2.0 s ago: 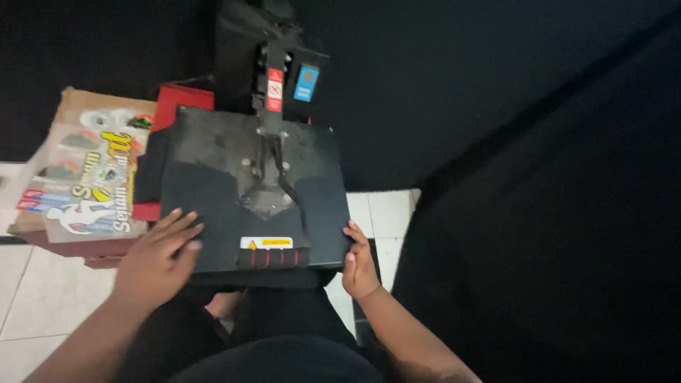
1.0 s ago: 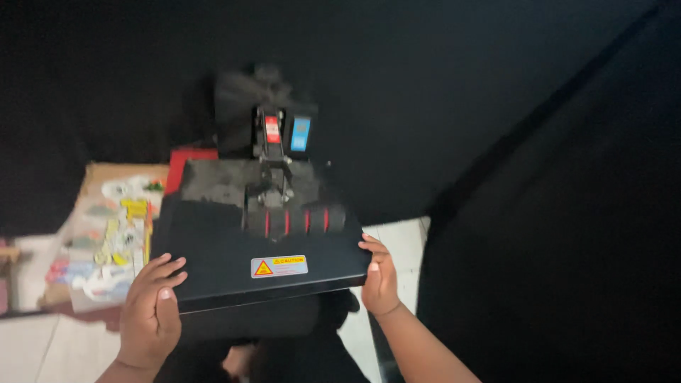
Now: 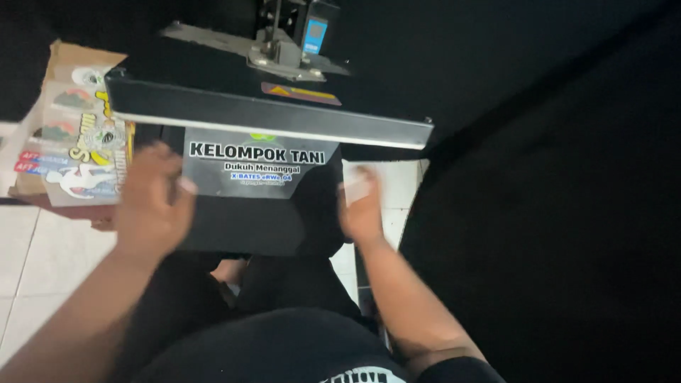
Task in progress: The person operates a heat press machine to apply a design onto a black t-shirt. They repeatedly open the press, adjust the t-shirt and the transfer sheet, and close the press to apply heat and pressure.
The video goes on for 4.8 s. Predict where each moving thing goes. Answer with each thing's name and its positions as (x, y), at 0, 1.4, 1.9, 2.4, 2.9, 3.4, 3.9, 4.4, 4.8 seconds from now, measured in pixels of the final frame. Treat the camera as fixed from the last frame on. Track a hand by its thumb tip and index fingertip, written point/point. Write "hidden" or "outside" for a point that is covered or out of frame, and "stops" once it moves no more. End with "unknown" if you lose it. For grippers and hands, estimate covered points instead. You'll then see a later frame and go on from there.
black heat press lid with handle: (271, 90) (271, 90) (271, 90) (271, 90) (271, 90) (271, 90) (277, 98) (276, 109) (260, 138)
left hand: (176, 182)/(167, 155) (203, 229)/(197, 197) (204, 229)/(198, 198) (202, 228)/(197, 197) (202, 227)/(193, 196) (138, 215)/(130, 206) (159, 42)/(148, 95) (202, 71)/(130, 88) (196, 167)/(138, 170)
right hand: (357, 189)/(364, 170) (289, 226)/(285, 200) (290, 226)/(288, 199) (303, 216)/(311, 186) (322, 216)/(325, 191) (346, 203)/(352, 186) (401, 104)/(401, 137) (396, 121)/(405, 146) (370, 198)/(377, 201)

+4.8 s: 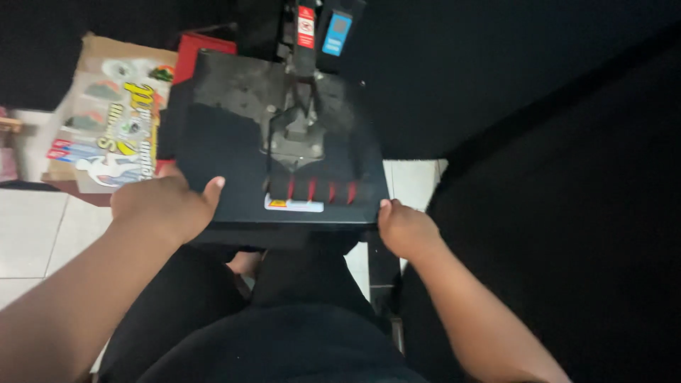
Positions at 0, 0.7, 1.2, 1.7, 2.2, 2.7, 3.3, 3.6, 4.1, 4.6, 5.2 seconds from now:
left hand: (216, 175)/(162, 174) (216, 198)/(167, 185) (253, 187)/(235, 147) (257, 187)/(236, 152) (257, 186)/(236, 151) (257, 189)/(238, 141) (259, 190)/(241, 145) (258, 190)/(244, 156) (256, 189)/(242, 142) (257, 189)/(248, 152) (261, 191)/(251, 157)
right hand: (384, 209)/(391, 212) (370, 219)/(377, 226) (335, 196)/(344, 162) (322, 189)/(329, 156) (318, 191)/(326, 158) (324, 190)/(341, 150) (321, 190)/(334, 151) (317, 190)/(322, 158) (322, 189)/(337, 149) (319, 190)/(328, 154) (318, 190)/(323, 157)

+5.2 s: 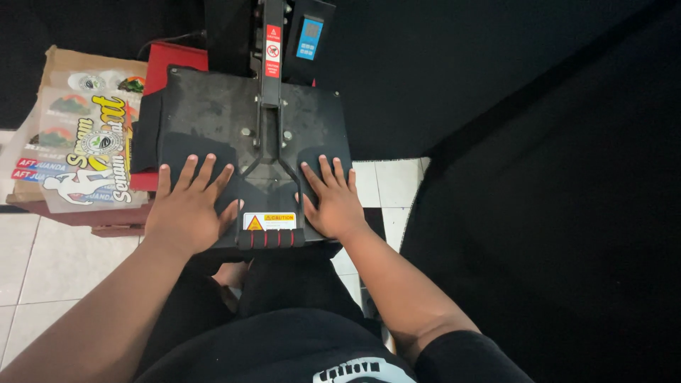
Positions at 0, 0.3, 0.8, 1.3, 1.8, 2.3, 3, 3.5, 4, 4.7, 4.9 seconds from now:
left hand: (241, 200)/(230, 166) (237, 198)/(226, 158) (237, 200)/(227, 158) (241, 200)/(229, 164) (241, 200)/(229, 167) (238, 199)/(226, 164) (236, 198)/(222, 166) (242, 221)/(220, 180) (241, 174)/(226, 149) (233, 201)/(214, 168) (230, 182)/(207, 150)

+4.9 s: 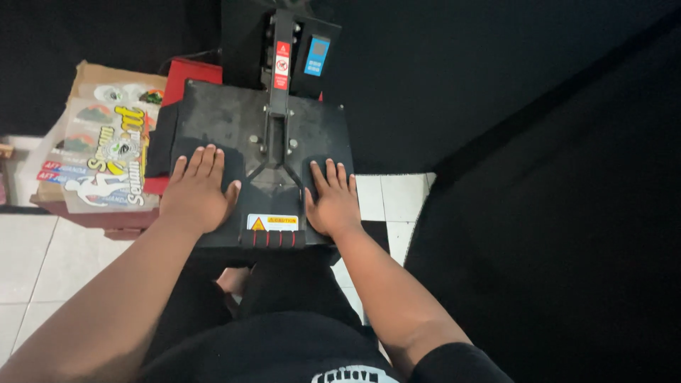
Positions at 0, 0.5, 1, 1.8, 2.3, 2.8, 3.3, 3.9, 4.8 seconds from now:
left hand: (238, 185)/(218, 155) (223, 186)/(212, 161) (246, 204)/(227, 164) (245, 200)/(224, 162) (245, 200)/(225, 161) (245, 203)/(225, 163) (243, 201)/(225, 162) (245, 200)/(225, 159) (246, 221)/(232, 183)
right hand: (306, 190)/(314, 164) (306, 191)/(314, 164) (306, 191)/(314, 164) (306, 197)/(316, 168) (311, 229)/(324, 200) (309, 204)/(319, 177) (307, 209)/(310, 180) (310, 226)/(316, 196) (300, 198)/(309, 170)

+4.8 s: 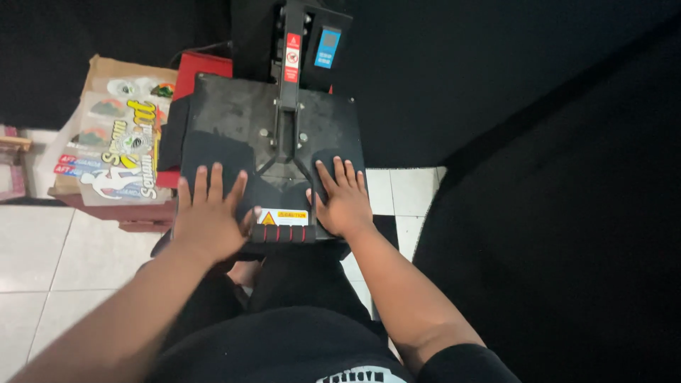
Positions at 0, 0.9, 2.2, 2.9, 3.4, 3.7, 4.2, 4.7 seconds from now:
left hand: (255, 214)/(242, 176) (252, 199)/(242, 168) (231, 184)/(214, 155) (236, 201)/(220, 167) (244, 185)/(224, 155) (243, 186)/(221, 155) stops
right hand: (309, 192)/(318, 163) (309, 190)/(319, 162) (333, 191)/(342, 168) (318, 240)/(322, 203) (271, 255)/(274, 219) (278, 244)/(278, 221) (276, 241)/(284, 228) (285, 243)/(293, 230)

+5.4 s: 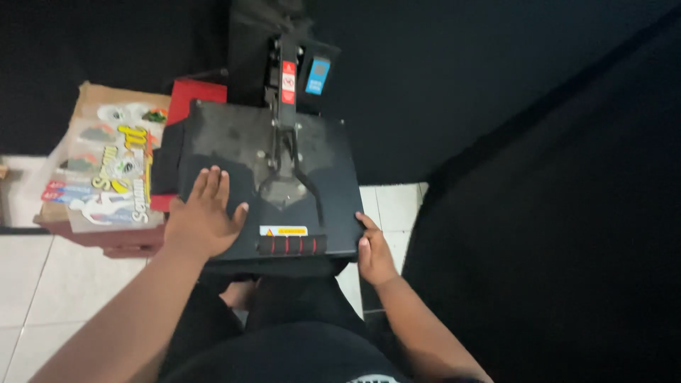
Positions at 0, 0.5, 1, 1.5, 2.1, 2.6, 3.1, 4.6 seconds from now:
black heat press lid with handle: (268, 179) (273, 179) (273, 182) (277, 177) (294, 140) (287, 127) stops
black t-shirt: hidden hidden hidden hidden (268, 245) (268, 245) (264, 235) (264, 223)
left hand: (244, 209)/(225, 179) (203, 241)/(214, 230) (184, 253)/(189, 252) (179, 230)/(190, 235) (173, 121)/(192, 123) (206, 223)/(201, 203) (212, 242)/(204, 215) (212, 260)/(200, 225)
right hand: (365, 240)/(361, 238) (370, 241)/(362, 234) (370, 244)/(362, 239) (389, 227)/(378, 221) (426, 149)/(404, 149) (336, 218)/(339, 203) (323, 226)/(321, 205) (326, 230)/(325, 210)

